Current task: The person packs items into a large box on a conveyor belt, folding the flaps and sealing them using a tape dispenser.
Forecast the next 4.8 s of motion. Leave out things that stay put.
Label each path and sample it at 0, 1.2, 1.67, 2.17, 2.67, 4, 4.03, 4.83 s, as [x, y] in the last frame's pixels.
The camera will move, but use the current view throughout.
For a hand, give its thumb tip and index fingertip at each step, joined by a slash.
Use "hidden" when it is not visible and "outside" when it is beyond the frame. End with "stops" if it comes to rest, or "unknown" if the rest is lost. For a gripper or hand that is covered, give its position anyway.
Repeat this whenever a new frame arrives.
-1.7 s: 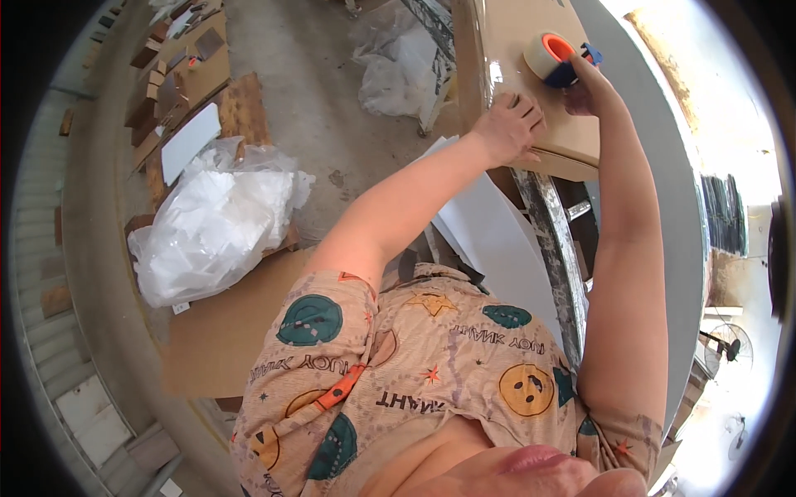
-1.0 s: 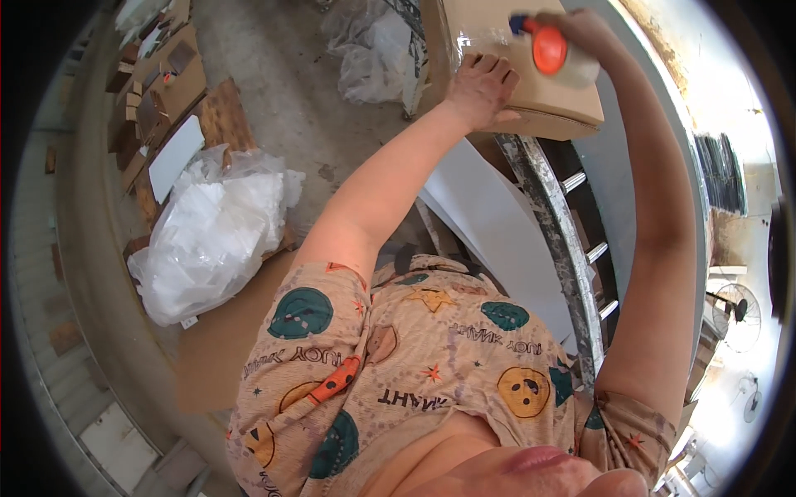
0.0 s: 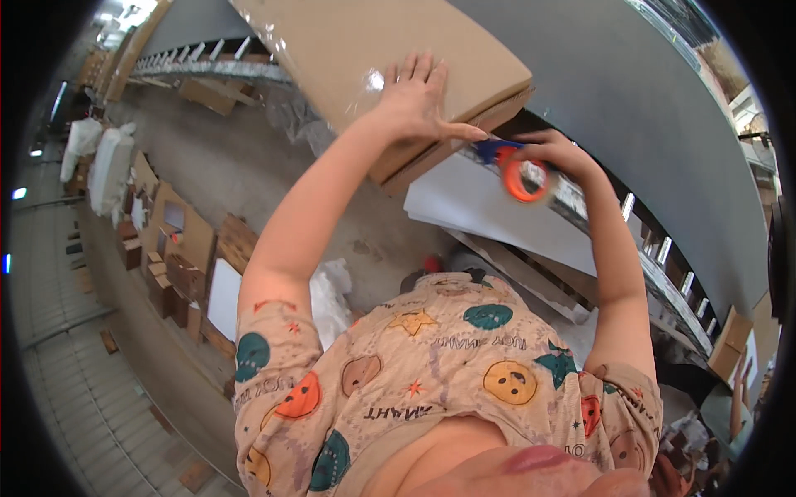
blue and orange tape dispenser: [517, 168] [366, 172] [267, 161] [465, 152] [429, 56] [216, 130] [209, 125] outside
long taped GARVEE cardboard box: [373, 50] [373, 50] [373, 50] [373, 50] [373, 50] [301, 28] [297, 25] outside
left hand: [473, 137]/[444, 61] [500, 48]/[497, 28] [335, 174]/[360, 146] [466, 60]/[465, 39] [405, 33]/[398, 34] [276, 94]/[286, 88] [270, 80]/[276, 75] outside
right hand: [523, 156]/[516, 151] [407, 185]/[418, 178] [289, 155]/[294, 145] [492, 151]/[481, 152] [434, 36]/[426, 43] [233, 144]/[252, 127] [229, 134]/[248, 114] outside

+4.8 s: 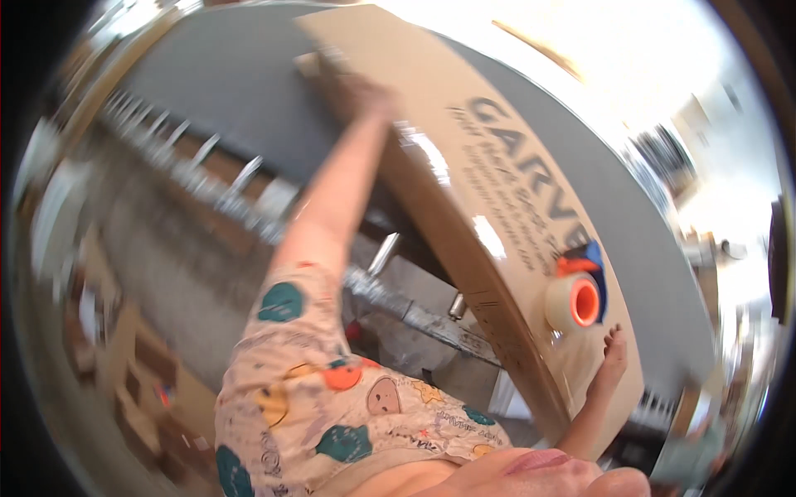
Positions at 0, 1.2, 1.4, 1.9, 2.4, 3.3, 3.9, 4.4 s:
long taped GARVEE cardboard box: [491, 199] [484, 218] [416, 232] [353, 210] [309, 226] [255, 290] [250, 289] [258, 283]
left hand: [380, 84]/[354, 77] [214, 295]/[204, 297] [255, 354]/[254, 364] [244, 248]/[239, 229] [231, 198]/[242, 206] [242, 285]/[247, 279] [245, 285]/[249, 279] [243, 287]/[240, 280]
right hand: [609, 335]/[608, 324] [628, 206]/[627, 198] [592, 173]/[587, 165] [406, 236]/[423, 214] [255, 332]/[261, 290] [275, 341]/[264, 308] [228, 351]/[238, 355] [237, 331]/[238, 324]

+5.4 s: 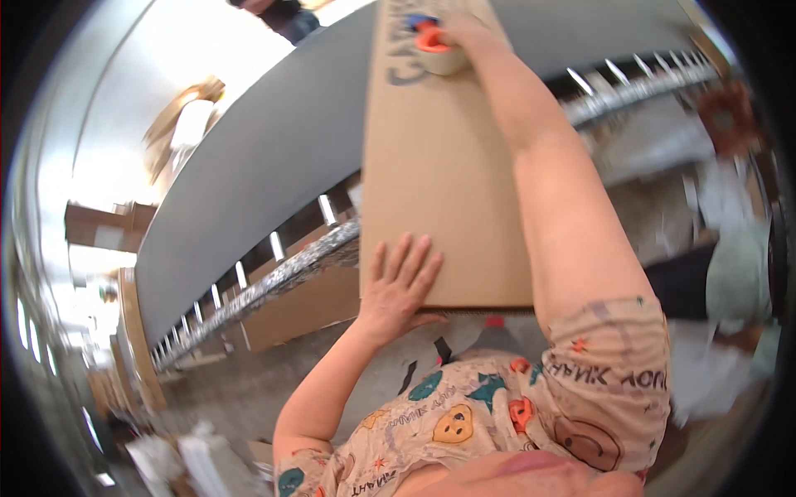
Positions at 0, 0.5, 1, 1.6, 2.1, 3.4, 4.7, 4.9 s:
blue and orange tape dispenser: [437, 43] [596, 228] [510, 270] [461, 341] [589, 314] [586, 337] [546, 345] [554, 355]
long taped GARVEE cardboard box: [442, 130] [442, 130] [442, 130] [442, 130] [426, 174] [448, 237] [422, 283] [417, 274]
left hand: [441, 321]/[440, 253] [438, 306]/[440, 253] [444, 307]/[435, 254] [432, 318]/[455, 274] [332, 252]/[340, 231] [473, 310]/[491, 285] [477, 394]/[467, 338] [477, 389]/[469, 340]
right hand: [443, 44]/[461, 34] [591, 243]/[593, 237] [456, 306]/[473, 278] [443, 341]/[473, 323] [605, 312]/[579, 298] [603, 337]/[592, 333] [562, 351]/[553, 339] [567, 361]/[557, 345]

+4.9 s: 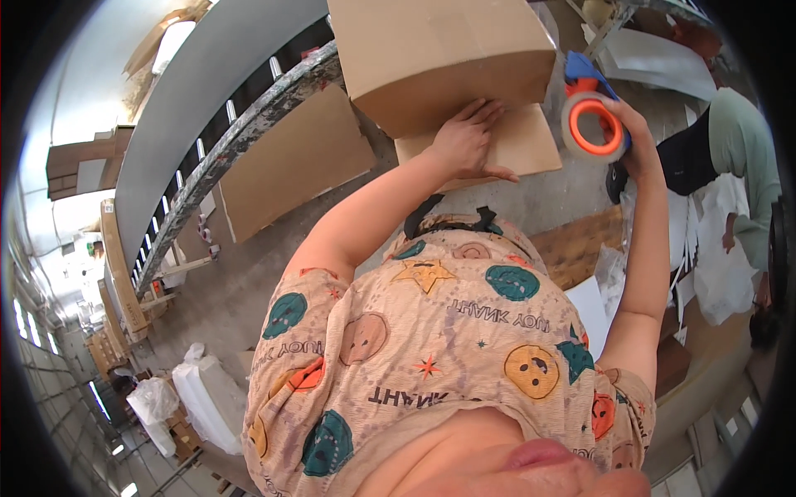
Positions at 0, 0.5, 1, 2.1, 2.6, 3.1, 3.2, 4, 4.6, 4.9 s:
blue and orange tape dispenser: [592, 112] [566, 154] [491, 118] [406, 20] [406, 20] [406, 20] [386, 10] [296, 36] [381, 178] [484, 174]
long taped GARVEE cardboard box: [435, 37] [415, 16] [412, 22] [403, 63] [381, 69] [328, 54] stops
left hand: [508, 177]/[493, 117] [487, 154]/[482, 117] [473, 167]/[468, 131] [443, 131]/[475, 121] [401, 122]/[422, 96] [378, 124]/[350, 68] [376, 125]/[347, 70] [356, 136]/[334, 89] [348, 137]/[350, 79] [365, 145]/[337, 73]
right hand: [610, 97]/[593, 98] [589, 147]/[576, 119] [508, 80]/[494, 92] [484, 174]/[461, 176] [441, 111]/[434, 123] outside outside [277, 25]/[316, 12] [362, 178]/[387, 158] [491, 158]/[480, 160]

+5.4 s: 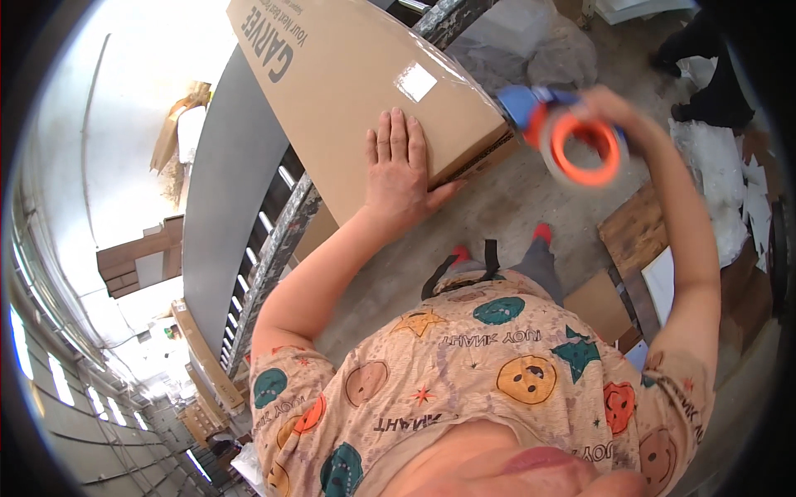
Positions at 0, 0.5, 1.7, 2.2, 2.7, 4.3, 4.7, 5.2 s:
blue and orange tape dispenser: [571, 135] [537, 196] [511, 236] [451, 149] [395, 274] [596, 231] [654, 190] [691, 81]
long taped GARVEE cardboard box: [342, 81] [342, 81] [342, 81] [342, 81] [342, 81] [301, 128] hidden hidden
left hand: [453, 184]/[410, 120] [453, 159]/[454, 104] [461, 168]/[470, 117] [372, 137]/[378, 119] [399, 133]/[401, 117] [438, 155]/[421, 157] [570, 70]/[564, 58] [653, 39]/[644, 32]
right hand: [566, 105]/[555, 115] [562, 203]/[549, 189] [524, 245]/[521, 234] [465, 135]/[460, 138] [398, 290]/[420, 265] [606, 242]/[593, 220] [666, 196]/[646, 181] [703, 87]/[686, 76]

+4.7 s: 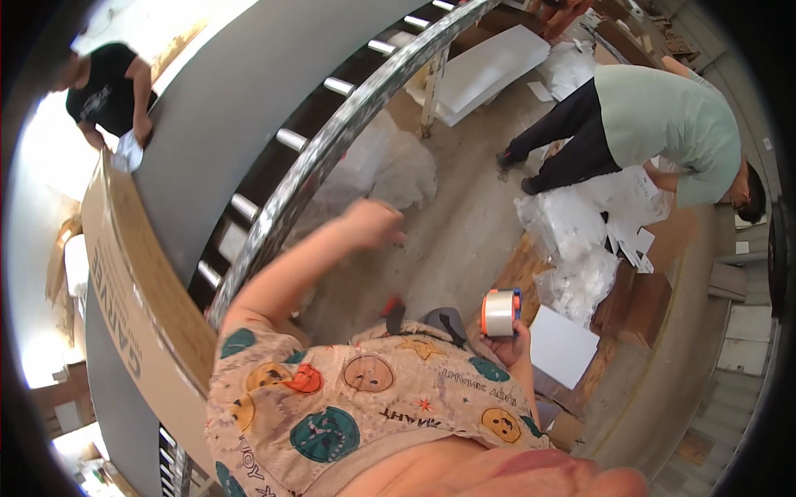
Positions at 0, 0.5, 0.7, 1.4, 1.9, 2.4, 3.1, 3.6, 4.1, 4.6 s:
blue and orange tape dispenser: [501, 313] [542, 171] [549, 128] [573, 76] [580, 74] [585, 54] [576, 8] outside outside outside
left hand: [396, 242]/[391, 226] [495, 152]/[486, 143] [485, 76]/[474, 79] outside outside outside outside outside outside outside
right hand: [513, 320]/[491, 310] [553, 177]/[534, 172] [562, 135]/[546, 130] [580, 74]/[571, 77] [586, 72]/[576, 74] [591, 53]/[584, 55] [583, 11]/[577, 11] outside outside outside

